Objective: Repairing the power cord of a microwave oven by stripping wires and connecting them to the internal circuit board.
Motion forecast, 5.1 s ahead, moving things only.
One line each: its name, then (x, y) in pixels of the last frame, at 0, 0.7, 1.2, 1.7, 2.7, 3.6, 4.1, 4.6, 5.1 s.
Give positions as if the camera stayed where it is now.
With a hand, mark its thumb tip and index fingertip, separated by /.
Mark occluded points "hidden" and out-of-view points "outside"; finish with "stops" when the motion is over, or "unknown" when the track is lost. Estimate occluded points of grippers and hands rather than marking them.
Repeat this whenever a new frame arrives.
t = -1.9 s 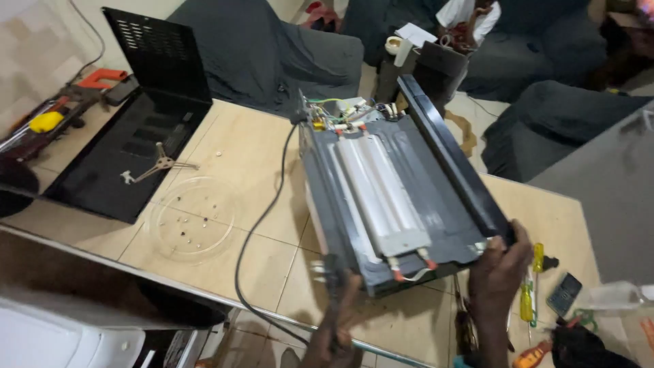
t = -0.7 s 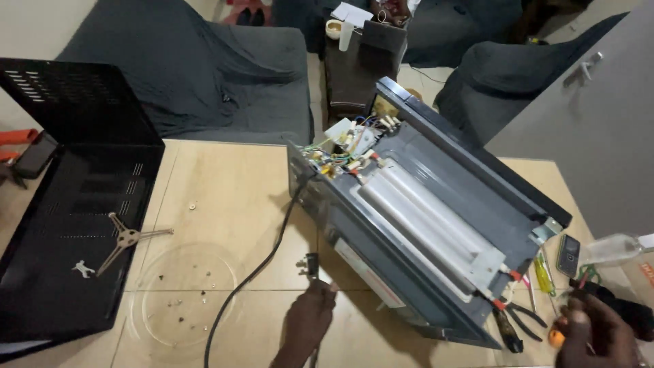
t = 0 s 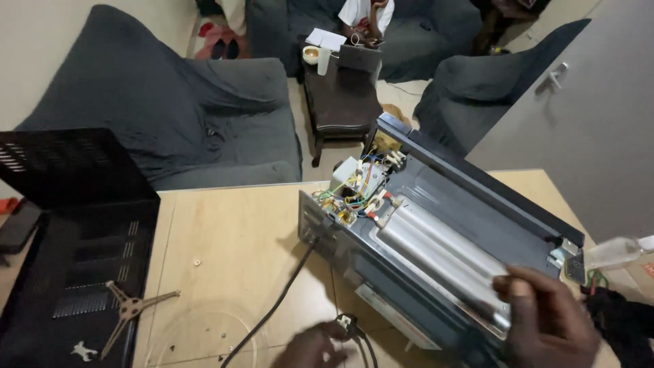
black power cord with plug: (255, 327) (247, 335) (251, 325) (249, 317) (247, 313) (242, 321) (255, 316) (276, 308) (296, 300)
left hand: (352, 349)/(345, 344) (334, 232)/(326, 224) (334, 231)/(327, 223) (332, 231)/(329, 222) (337, 235)/(327, 222) (323, 241)/(332, 230) (333, 226)/(330, 227) (348, 203)/(349, 192) (346, 211)/(335, 220)
right hand: (524, 281)/(511, 268) (367, 264)/(374, 242) (367, 256)/(373, 243) (370, 254)/(372, 246) (369, 255)/(370, 244) (369, 255)/(373, 243) (372, 256)/(374, 245) (372, 253)/(374, 244) (374, 251)/(380, 249)

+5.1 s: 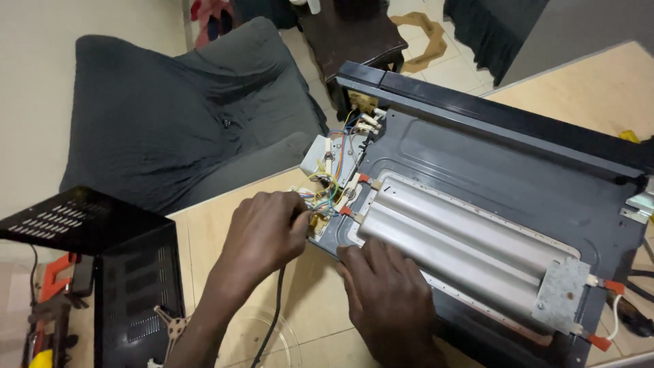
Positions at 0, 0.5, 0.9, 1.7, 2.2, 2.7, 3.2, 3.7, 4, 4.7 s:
open gray microwave oven: (470, 220) (470, 220) (470, 220) (452, 232) (475, 225) (463, 213) stops
black power cord with plug: (274, 325) (272, 332) outside outside outside outside outside outside outside outside
left hand: (302, 217)/(294, 230) (307, 212)/(307, 210) (233, 221)/(238, 195) (290, 287)/(279, 266) (333, 347)/(303, 307) (331, 321)/(325, 299) (312, 322)/(324, 313) (306, 319)/(320, 316) (314, 322)/(318, 308) (317, 324)/(318, 309)
right hand: (337, 264)/(346, 259) (345, 282)/(339, 259) outside (634, 364)/(650, 328) outside (377, 367)/(365, 333) (331, 336)/outside (336, 328)/outside (334, 325)/outside (332, 330)/outside

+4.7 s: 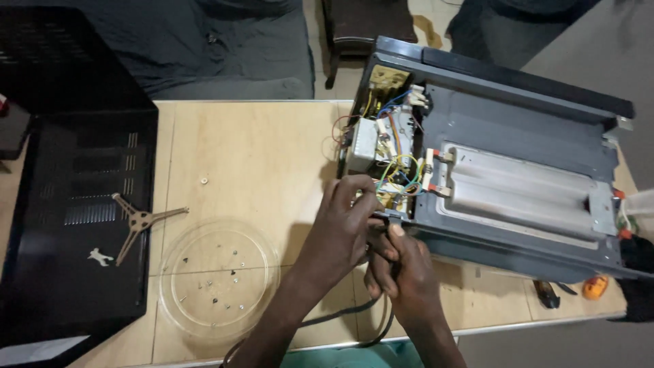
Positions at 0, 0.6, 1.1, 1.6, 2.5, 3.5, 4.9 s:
black power cord with plug: (332, 316) (337, 311) (331, 310) (340, 286) (290, 345) outside (294, 336)
left hand: (364, 224)/(377, 208) (364, 215)/(380, 211) (360, 215)/(385, 210) (358, 222)/(376, 207) (420, 246)/(397, 230) (400, 250)/(399, 235) (402, 239)/(399, 232)
right hand: (392, 226)/(391, 281) (395, 225)/(393, 257) (401, 224)/(396, 257) (405, 246)/(377, 267) (422, 216)/(396, 210) (429, 204)/(430, 207) (480, 205)/(448, 182)

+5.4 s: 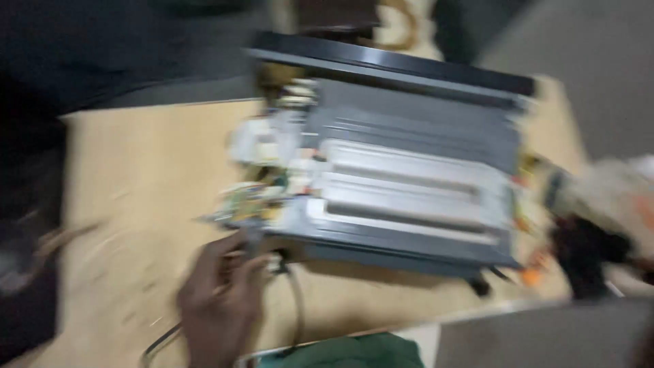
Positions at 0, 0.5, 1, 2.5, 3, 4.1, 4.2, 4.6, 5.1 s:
black power cord with plug: (158, 342) (233, 349) (305, 355) outside outside (95, 363) (92, 363) (90, 367) (97, 367)
black-handled pliers: (497, 274) (497, 274) (489, 273) (494, 287) (302, 229) (277, 235) (277, 234) (286, 215) (339, 225)

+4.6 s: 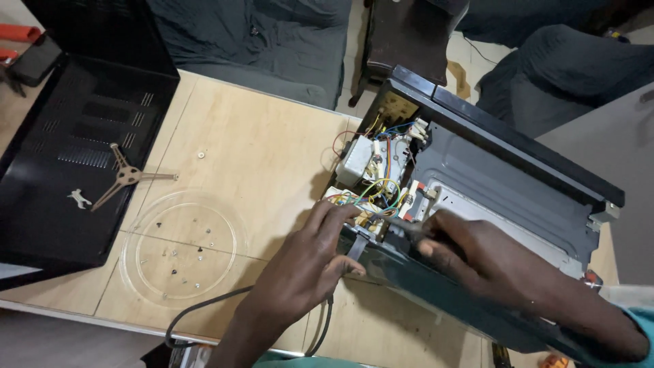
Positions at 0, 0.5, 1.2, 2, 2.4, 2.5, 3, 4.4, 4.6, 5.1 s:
black-handled pliers: (411, 231) (455, 257) (452, 247) (443, 237) (434, 248) (432, 245) (417, 245) stops
left hand: (352, 260)/(364, 210) (353, 265)/(361, 212) (354, 265)/(360, 214) (355, 264)/(361, 212) (354, 265)/(361, 215) (352, 265)/(360, 213) (352, 264)/(360, 215) (344, 258)/(369, 229) stops
right hand: (425, 250)/(427, 251) (454, 276)/(469, 279) (468, 264)/(494, 259) (494, 270)/(459, 277) (475, 262)/(452, 284) (465, 262)/(447, 279) (442, 256)/(435, 255) (434, 259)/(410, 255) stops

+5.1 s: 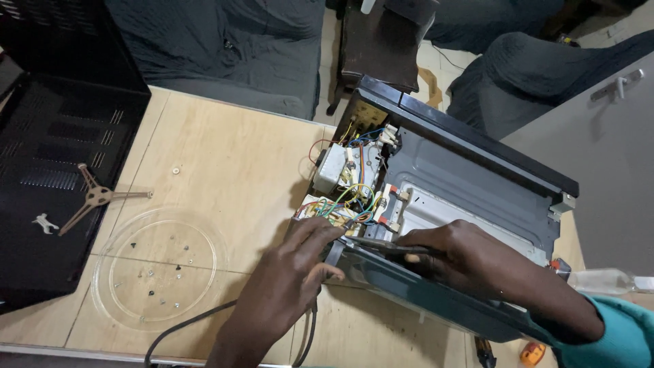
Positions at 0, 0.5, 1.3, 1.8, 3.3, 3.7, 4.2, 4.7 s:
black power cord with plug: (173, 329) (173, 328) (169, 329) (186, 322) (200, 322) (165, 335) (173, 333) (317, 317)
right hand: (408, 257)/(385, 252) (409, 257)/(386, 250) (419, 266)/(396, 246) (414, 257)/(392, 251) (411, 263)/(392, 260) (405, 263)/(395, 266) (414, 260)/(387, 253) (421, 264)/(382, 257)

